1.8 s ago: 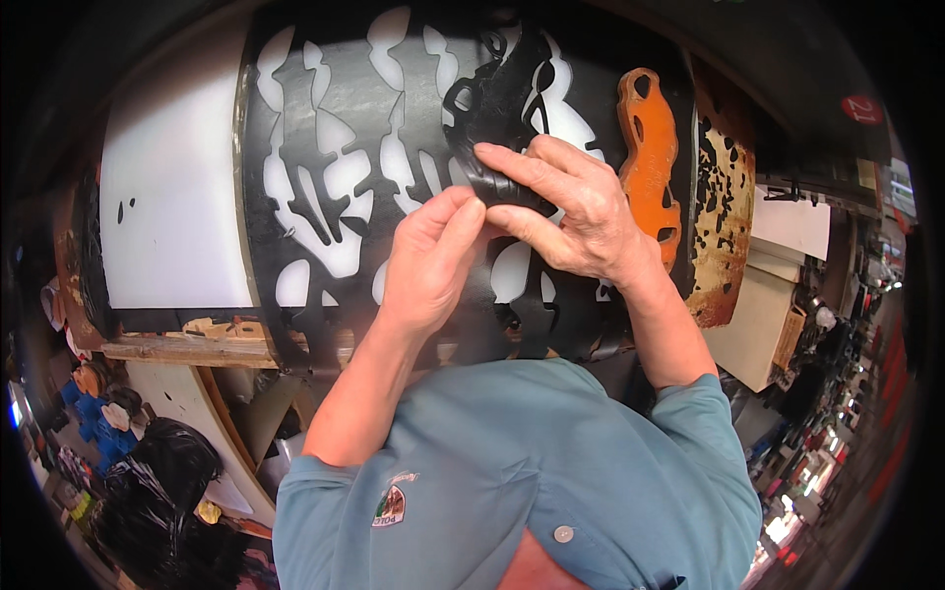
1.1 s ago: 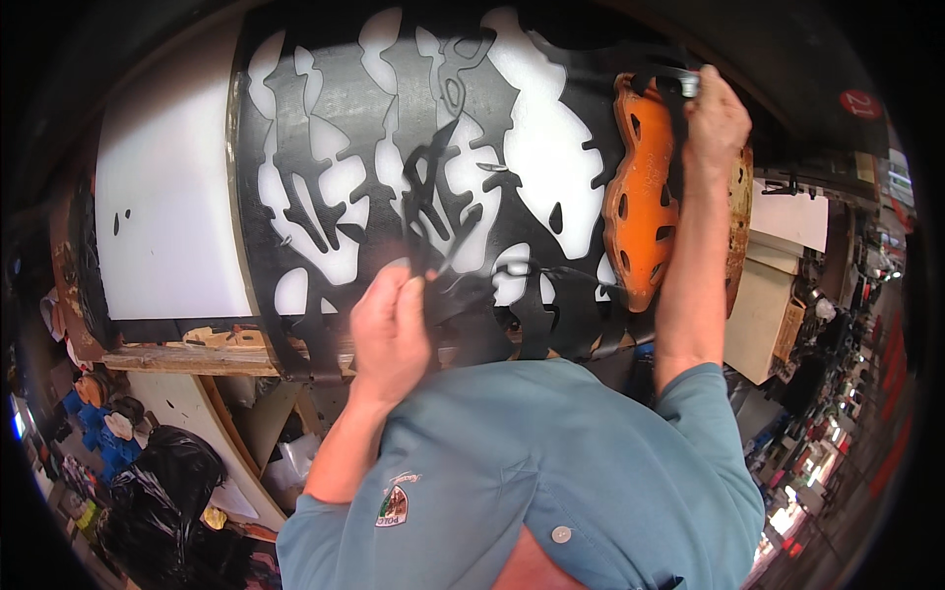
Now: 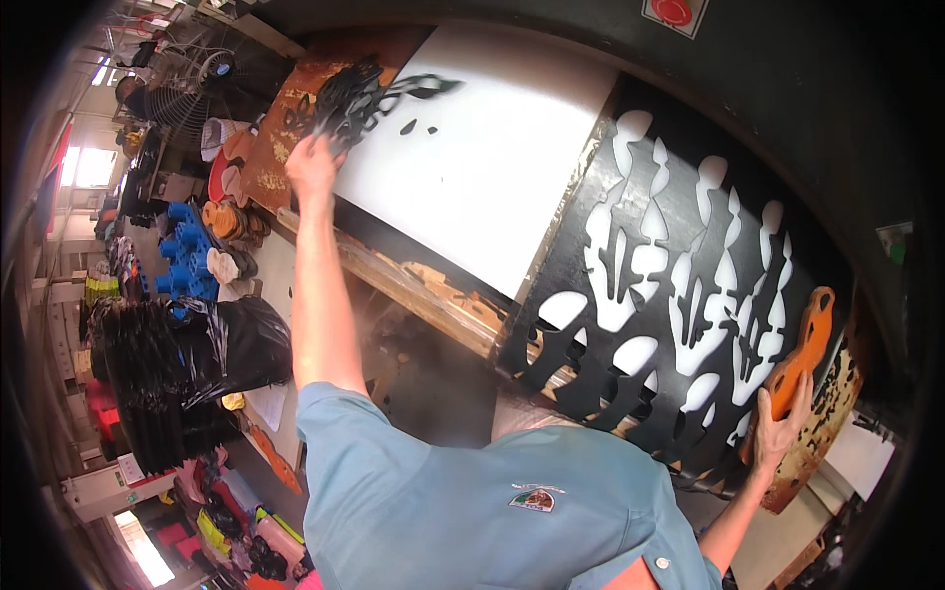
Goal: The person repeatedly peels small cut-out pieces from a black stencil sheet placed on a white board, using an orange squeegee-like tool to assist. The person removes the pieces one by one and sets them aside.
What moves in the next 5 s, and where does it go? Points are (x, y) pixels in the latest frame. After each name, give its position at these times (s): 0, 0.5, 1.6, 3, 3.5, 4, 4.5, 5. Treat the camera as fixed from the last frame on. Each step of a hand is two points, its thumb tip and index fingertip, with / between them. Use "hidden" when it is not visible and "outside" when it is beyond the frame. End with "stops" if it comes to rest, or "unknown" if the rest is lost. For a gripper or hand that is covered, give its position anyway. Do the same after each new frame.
orange cutting die: (799, 354) (799, 353) (797, 333) (763, 338) stops
large black sheet with cut-out holes: (682, 288) (682, 288) (682, 288) (734, 362) (733, 357) (730, 377) (696, 397) (706, 425)
white cutting board: (472, 155) (472, 155) (472, 155) (494, 194) (488, 197) (488, 227) (436, 236) (442, 253)
rusty sliding press tray: (820, 420) (820, 420) (820, 420) (819, 445) (819, 449) (816, 457) (803, 484) (800, 493)
left hand: (323, 133)/(323, 132) (298, 164)/(283, 166) (726, 388)/(753, 375) (695, 418)/(683, 417) (677, 406)/(666, 405) (667, 433)/(676, 434) (688, 409)/(677, 408) (702, 404)/(689, 398)
right hand: (768, 395)/(806, 372) (745, 408)/(801, 384) (768, 397)/(813, 358) (771, 444)/(760, 463) (766, 443)/(755, 462) (768, 438)/(760, 451) (808, 441)/(808, 445) (727, 430)/(732, 432)

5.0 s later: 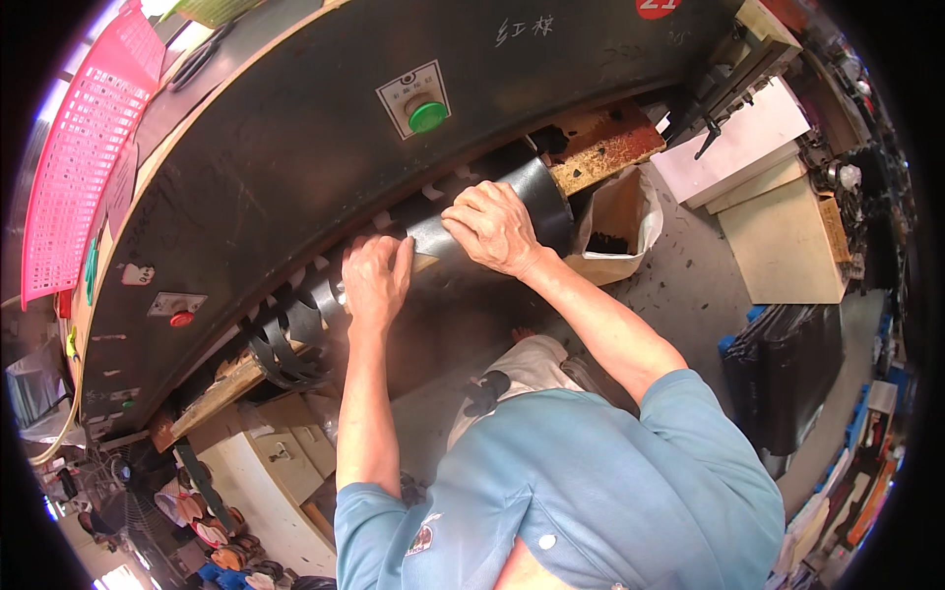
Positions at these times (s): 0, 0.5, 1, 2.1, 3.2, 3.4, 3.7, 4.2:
orange cutting die: (463, 163) (463, 163) (463, 163) (476, 203) (459, 203) (455, 205) (449, 216) (498, 231)
black strappy cut-out piece: hidden hidden hidden hidden (371, 256) (368, 274) (363, 284) (351, 277)
large black sheet with cut-out holes: (413, 243) (411, 248) (387, 284) (362, 315) stops
white cutting board: (209, 349) (211, 351) (219, 367) (218, 360) stops
rusty sliding press tray: (602, 145) (592, 149) (560, 187) (538, 195) stops
left hand: (408, 241)/(397, 253) (414, 241)/(400, 252) (439, 324)/(428, 332) (467, 269)/(441, 242) (352, 324)/(364, 322) (345, 347)/(357, 348) (348, 360)/(356, 366) (356, 340)/(356, 332)
right hand: (450, 224)/(451, 219) (454, 223)/(454, 219) (479, 275)/(477, 253) (471, 233)/(464, 194) (463, 223)/(459, 193) (461, 231)/(459, 193) (467, 254)/(462, 198) (510, 303)/(520, 237)

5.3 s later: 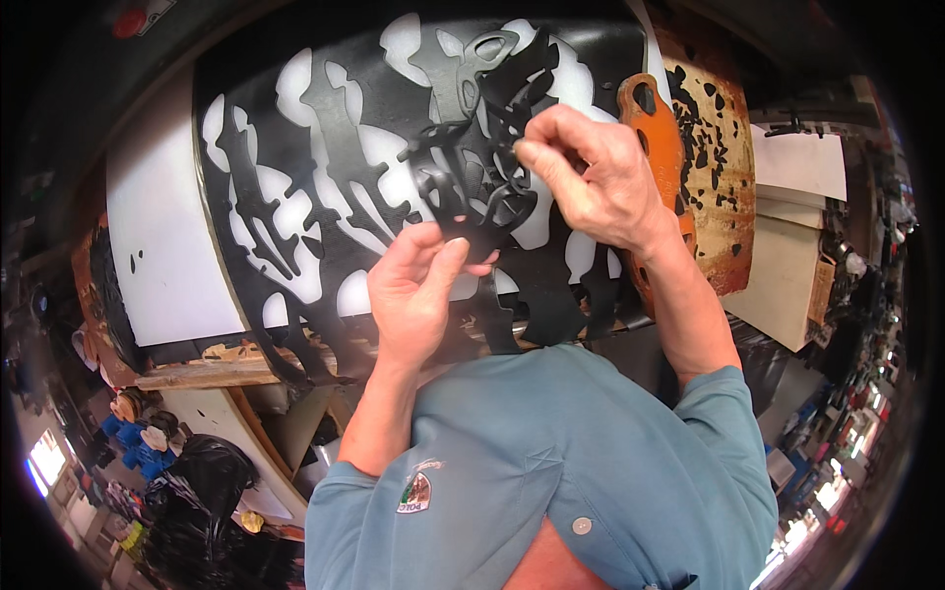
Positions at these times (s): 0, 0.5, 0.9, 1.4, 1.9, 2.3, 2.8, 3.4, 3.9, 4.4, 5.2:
black strappy cut-out piece: (470, 159) (444, 179) (449, 196) (392, 219) (377, 229) (330, 243) (121, 239) hidden hidden hidden hidden
large black sheet with cut-out holes: (406, 192) (406, 192) (406, 192) (406, 192) (406, 192) (406, 192) (406, 192) (406, 192) (406, 192) (431, 153) (424, 175)
black offcut scrap: (520, 96) (537, 93) (562, 121) (707, 67) hidden hidden hidden hidden hidden hidden hidden
left hand: (456, 245)/(457, 225) (422, 273)/(423, 261) (437, 291)/(438, 278) (326, 318)/(332, 311) (290, 323)/(296, 310) (266, 322)/(268, 304) (100, 301)/(102, 291) (120, 339)/(119, 344) (425, 102)/(408, 72) (450, 26)/(403, 27) (499, 177)/(499, 163)
right hand: (523, 155)/(535, 151) (568, 57)/(562, 71) (633, 49)/(625, 35) (716, 37)/(708, 24) (565, 189)/(572, 145) (497, 194)/(494, 184) (525, 174)/(521, 171) (518, 173)/(518, 168) (618, 220)/(681, 174) (619, 248)/(670, 187) (616, 244)/(665, 186)

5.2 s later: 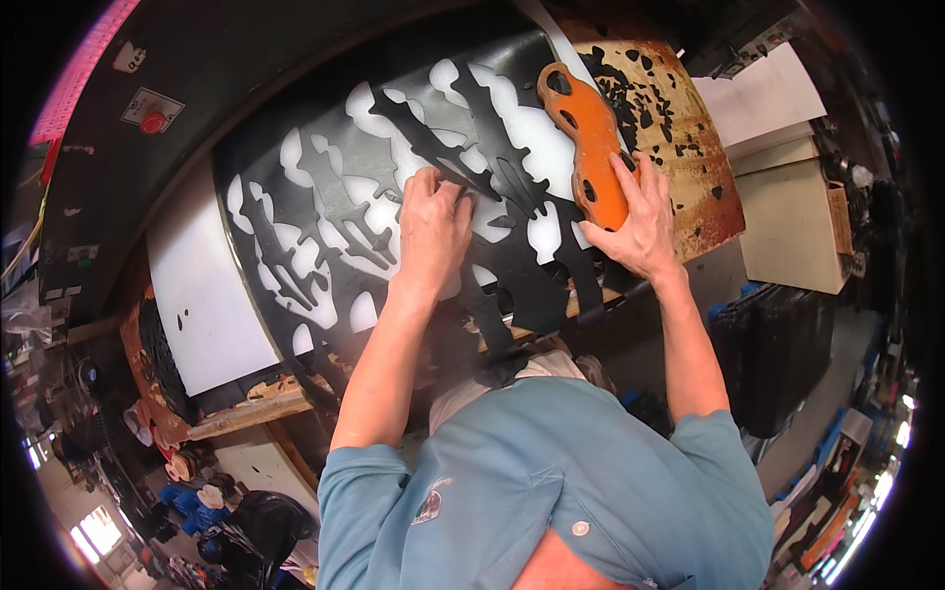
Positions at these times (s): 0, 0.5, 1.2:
left hand: (463, 194)/(459, 182) (489, 231)/(481, 224) (519, 239)/(492, 250)

